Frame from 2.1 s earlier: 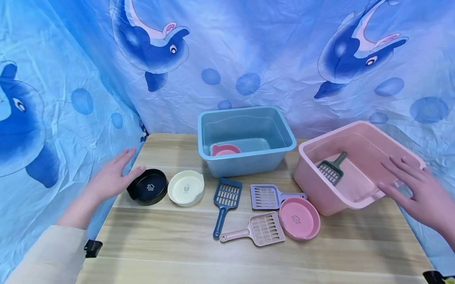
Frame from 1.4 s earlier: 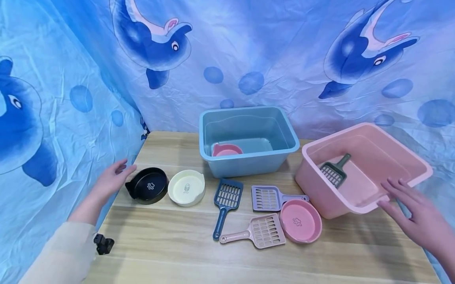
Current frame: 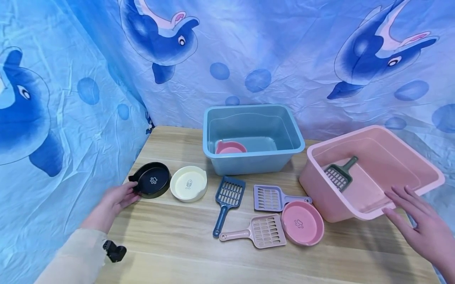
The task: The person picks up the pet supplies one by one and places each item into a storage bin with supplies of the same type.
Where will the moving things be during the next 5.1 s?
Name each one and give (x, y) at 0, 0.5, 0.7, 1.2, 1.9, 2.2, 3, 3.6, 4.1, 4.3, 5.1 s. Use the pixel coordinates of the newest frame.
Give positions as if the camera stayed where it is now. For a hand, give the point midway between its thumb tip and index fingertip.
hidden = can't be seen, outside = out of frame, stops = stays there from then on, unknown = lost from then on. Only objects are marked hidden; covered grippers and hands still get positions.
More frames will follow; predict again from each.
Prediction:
black pet bowl: (151, 180) (152, 180) (152, 180) (151, 179) (149, 164) (151, 142) (216, 116) (248, 124) (261, 137) (262, 143) (262, 147)

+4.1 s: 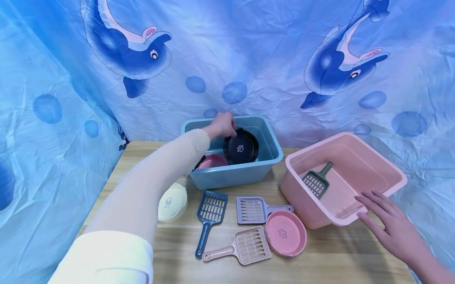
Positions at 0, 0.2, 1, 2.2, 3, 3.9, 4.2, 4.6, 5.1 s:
black pet bowl: (240, 148) (242, 153) stops
cream pet bowl: (171, 203) (171, 203) (171, 203) (171, 203) (171, 203) (171, 203) (162, 200) stops
left hand: (230, 133) (231, 139) (229, 149) (196, 117) (139, 164) (150, 191) stops

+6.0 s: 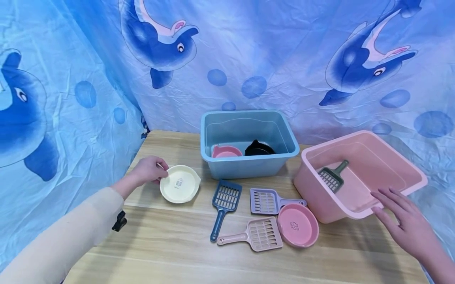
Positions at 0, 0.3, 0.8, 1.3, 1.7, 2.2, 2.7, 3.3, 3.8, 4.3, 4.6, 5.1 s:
cream pet bowl: (180, 184) (172, 177) (170, 145) (208, 129) (226, 134) (233, 144) (229, 151) stops
left hand: (162, 175) (156, 163) (160, 124) (202, 107) (221, 115) (229, 130) (226, 139) (229, 132) (216, 130) (197, 131) (191, 137) (191, 147)

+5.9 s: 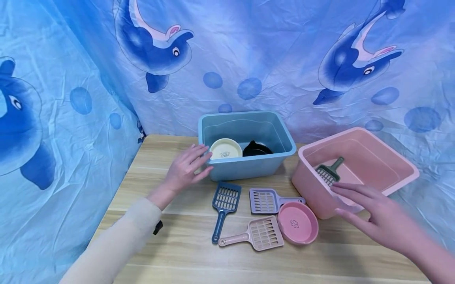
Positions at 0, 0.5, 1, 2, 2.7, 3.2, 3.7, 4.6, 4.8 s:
pink pet bowl: (298, 223) (298, 223) (298, 223) (298, 223) (297, 222) (299, 224) (300, 229) (303, 237) (302, 236)
right hand: (334, 205) (307, 224) (310, 231) (316, 232) (312, 231) (313, 232) (314, 233) (316, 225) (310, 221)

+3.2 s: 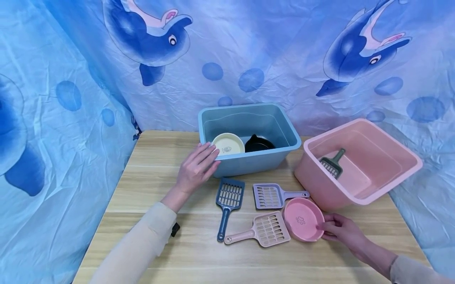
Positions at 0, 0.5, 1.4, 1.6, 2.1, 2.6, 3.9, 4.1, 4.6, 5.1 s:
pink pet bowl: (304, 219) (306, 224) (312, 233) (312, 233) (310, 218) (311, 170) (262, 131) (262, 136) (262, 143) (264, 142)
right hand: (318, 226) (320, 227) (323, 220) (319, 217) (315, 205) (315, 150) (258, 115) (257, 121) (256, 132) (256, 130)

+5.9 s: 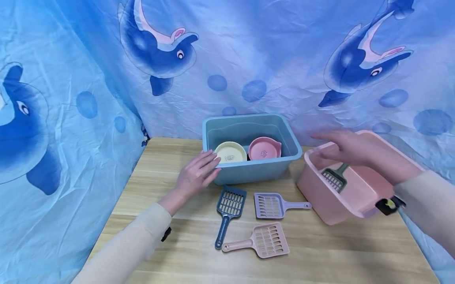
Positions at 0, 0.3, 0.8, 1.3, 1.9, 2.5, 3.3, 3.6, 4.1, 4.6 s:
right hand: (311, 145) (342, 162) (367, 173) (375, 180) (362, 190) (289, 201) (242, 214) (235, 217) (226, 220) (221, 222)

